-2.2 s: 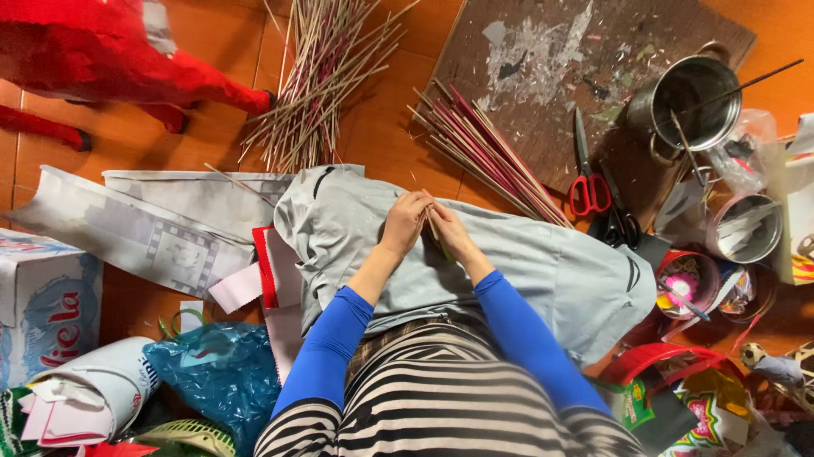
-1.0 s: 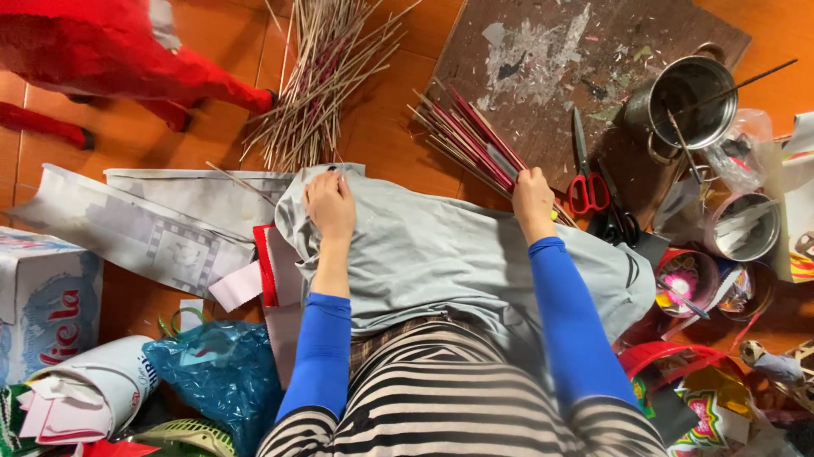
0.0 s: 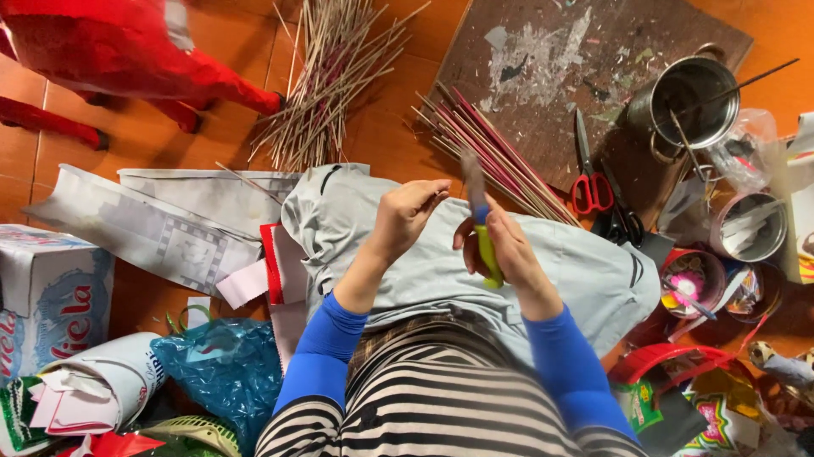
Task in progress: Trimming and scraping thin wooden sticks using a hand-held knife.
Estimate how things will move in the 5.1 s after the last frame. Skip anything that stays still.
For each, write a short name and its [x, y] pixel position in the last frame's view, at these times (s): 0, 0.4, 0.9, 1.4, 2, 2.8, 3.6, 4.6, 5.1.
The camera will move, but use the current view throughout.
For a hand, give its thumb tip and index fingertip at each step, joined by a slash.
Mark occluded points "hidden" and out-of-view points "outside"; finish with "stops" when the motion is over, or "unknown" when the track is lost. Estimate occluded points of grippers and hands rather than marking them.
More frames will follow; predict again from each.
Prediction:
knife with yellow-green handle: [481, 218] [466, 233] [468, 232] [472, 236] [473, 238] [475, 237] [472, 237] [461, 211] [450, 202]
left hand: [446, 196]/[445, 184] [449, 206]/[450, 202] [452, 208]/[455, 199] [455, 205]/[456, 198] [458, 207]/[456, 201] [460, 208]/[460, 202] [456, 209]/[460, 207] [455, 198]/[460, 198] [444, 183]/[454, 184]
right hand: [493, 212]/[466, 185] [474, 232]/[451, 208] [476, 231]/[456, 206] [480, 233]/[458, 210] [481, 238]/[462, 210] [480, 238]/[465, 207] [476, 239]/[465, 214] [464, 215]/[458, 184] [452, 201]/[444, 176]

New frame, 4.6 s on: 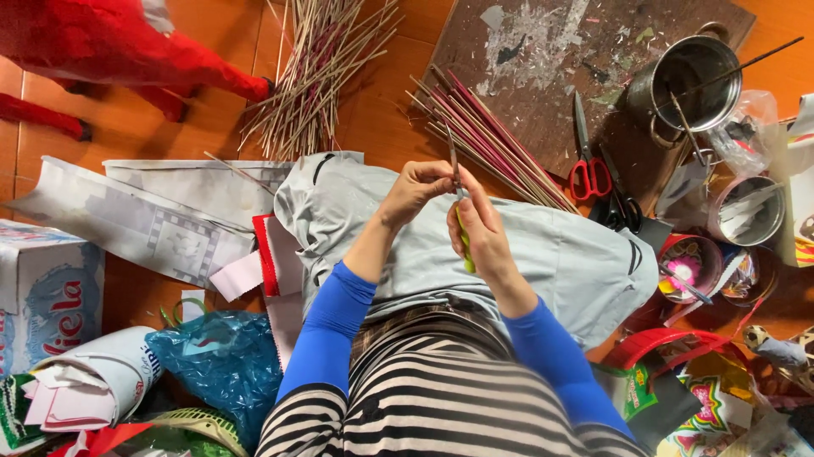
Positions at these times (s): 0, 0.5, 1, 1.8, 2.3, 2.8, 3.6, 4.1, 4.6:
knife with yellow-green handle: [459, 197] [448, 188] [444, 188] [438, 196] [453, 213] [494, 168] [485, 162] [462, 166] [471, 193]
thin wooden stick: [450, 180] [440, 174] [439, 169] [439, 164] [350, 79] [296, 62] hidden hidden hidden
thin wooden stick: hidden hidden hidden hidden hidden hidden hidden [429, 141] [447, 154]
left hand: [453, 183]/[458, 183] [441, 168]/[452, 169] [441, 167]/[449, 170] [431, 167]/[433, 147] [373, 93]/[378, 96] [299, 82]/[297, 67] [407, 161]/[408, 156] [414, 136]/[417, 132] [437, 163]/[439, 145]
right hand: [462, 201]/[455, 169] [449, 186]/[441, 161] [442, 181]/[438, 157] [438, 178]/[430, 165] [451, 200]/[448, 185] [493, 170]/[494, 166] [490, 161]/[489, 161] [460, 167]/[463, 157] [484, 187]/[462, 153]

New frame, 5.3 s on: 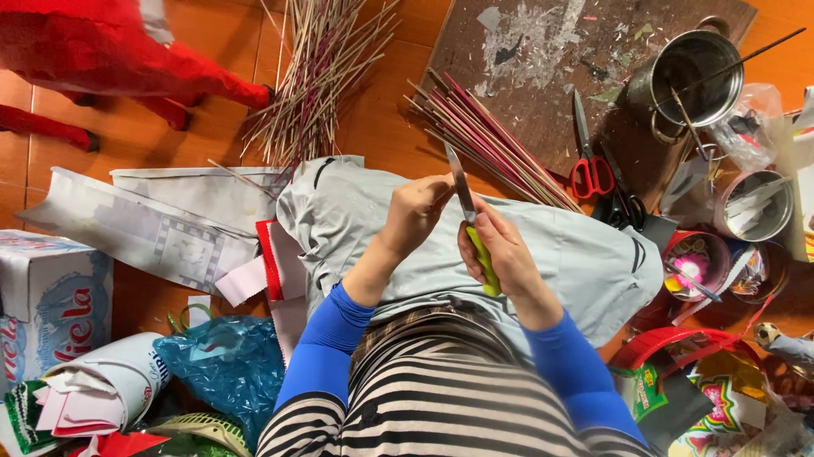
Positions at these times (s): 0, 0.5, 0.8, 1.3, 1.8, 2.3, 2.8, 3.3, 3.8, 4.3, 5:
knife with yellow-green handle: [471, 220] [472, 221] [470, 220] [473, 216] [470, 203] [461, 195] [452, 201] [451, 202] [484, 193] [483, 166] [481, 184]
thin wooden stick: [453, 187] [454, 187] [456, 186] [461, 187] [457, 184] [445, 181] [443, 176] [444, 167] [319, 27] hidden hidden
left hand: [454, 188]/[457, 180] [454, 189]/[459, 179] [455, 189]/[462, 177] [454, 191]/[468, 178] [456, 184]/[463, 184] [448, 176]/[457, 178] [444, 172]/[450, 166] [444, 169]/[446, 158] [320, 49]/[317, 38] [352, 112]/[345, 97] [431, 158]/[434, 145]
right hand: [481, 214]/[457, 190] [480, 216]/[460, 187] [474, 219]/[463, 181] [480, 213]/[467, 198] [476, 200]/[465, 175] [465, 191]/[456, 164] [452, 189]/[443, 169] [451, 185]/[444, 166] [472, 195]/[480, 184] [484, 166]/[483, 164] [462, 189]/[464, 162]

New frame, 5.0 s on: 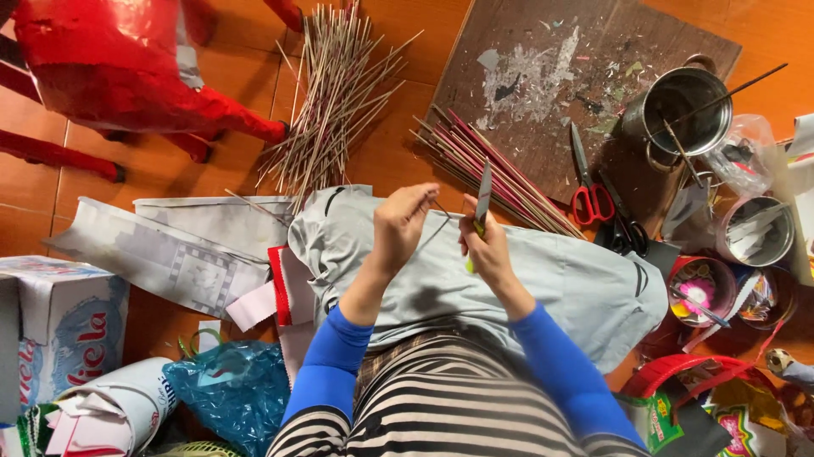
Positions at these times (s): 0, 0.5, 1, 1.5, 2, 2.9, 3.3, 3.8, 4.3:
knife with yellow-green handle: [480, 218] [466, 250] [463, 253] [464, 253] [470, 250] [465, 236] [468, 231] [463, 227] [472, 233]
thin wooden stick with pink end: [440, 207] [450, 224] [447, 226] [452, 225] [456, 228] [456, 216] [459, 213] [455, 207] [467, 210]
left hand: [430, 196]/[432, 184] [450, 222]/[451, 219] [447, 224]/[451, 218] [447, 227]/[454, 224] [450, 233]/[461, 227] [460, 214]/[466, 215] [459, 209]/[466, 211] [459, 204]/[470, 206] [463, 212]/[466, 218]
right hand: [462, 223]/[464, 198] [474, 247]/[453, 225] [469, 252]/[452, 223] [470, 253]/[454, 228] [478, 247]/[469, 238] [467, 233]/[459, 202] [467, 227]/[461, 194] [465, 222]/[456, 194] [473, 224]/[456, 214]

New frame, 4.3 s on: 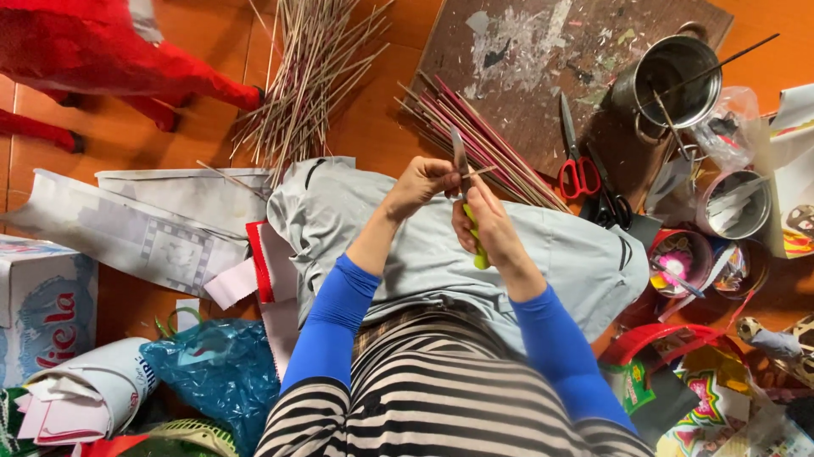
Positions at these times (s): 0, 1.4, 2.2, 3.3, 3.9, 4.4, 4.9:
knife with yellow-green handle: [468, 198] [489, 200] [488, 205] [486, 205] [485, 204] [478, 196] [464, 189]
thin wooden stick with pink end: [463, 175] [499, 169] [535, 160] [578, 136] [605, 120] [549, 94] [387, 185]
left hand: [457, 179]/[461, 185] [466, 179]/[465, 187] [466, 183]/[463, 198] [459, 186]/[461, 203] [462, 182]/[466, 199] [463, 178]/[470, 185] [440, 181]/[441, 171]
right hand: [469, 189]/[452, 179] [499, 192]/[472, 162] [498, 198]/[470, 169] [497, 188]/[470, 166] [496, 187]/[466, 166] [481, 183]/[459, 163] [457, 195]/[491, 152]

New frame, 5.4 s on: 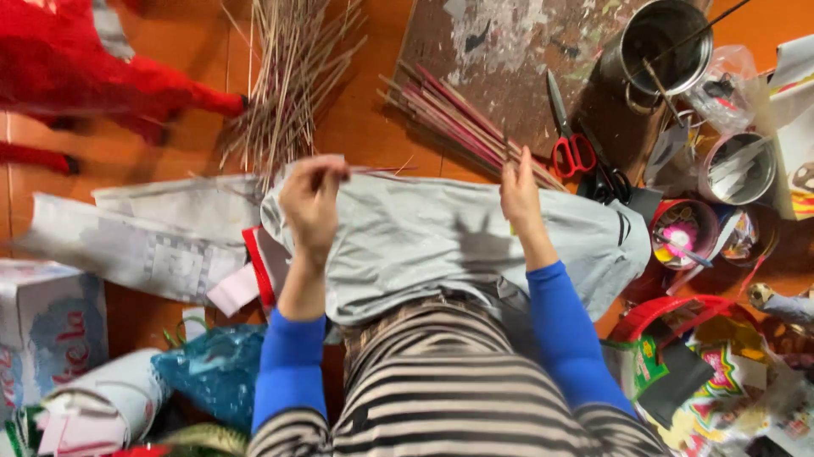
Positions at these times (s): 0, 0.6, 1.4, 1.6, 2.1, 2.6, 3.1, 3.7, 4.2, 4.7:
knife with yellow-green handle: [510, 178] [524, 156] [511, 148] [510, 144] [514, 145] [515, 136] [452, 173] [452, 245] [440, 255] [450, 256]
thin wooden stick with pink end: [343, 170] [254, 59] hidden hidden hidden hidden hidden hidden hidden hidden
thin wooden stick: hidden hidden hidden hidden hidden hidden [405, 154] [430, 203] [424, 224] [438, 228]
left hand: [332, 162]/[334, 162] [271, 91]/[260, 67] [382, 178]/[381, 170] [388, 181]/[389, 173] [356, 187]/[358, 182] [360, 183]/[362, 178] [370, 148]/[361, 118] [427, 209]/[431, 194] [427, 224]/[430, 215] [439, 226]/[443, 224]
right hand: [506, 165]/[526, 145] [521, 161]/[518, 157] [514, 148]/[513, 147] [515, 144]/[512, 142] [518, 143]/[518, 140] [519, 136]/[518, 132] [450, 180]/[450, 171] [465, 246]/[440, 210] [449, 253]/[431, 217] [456, 257]/[444, 229]

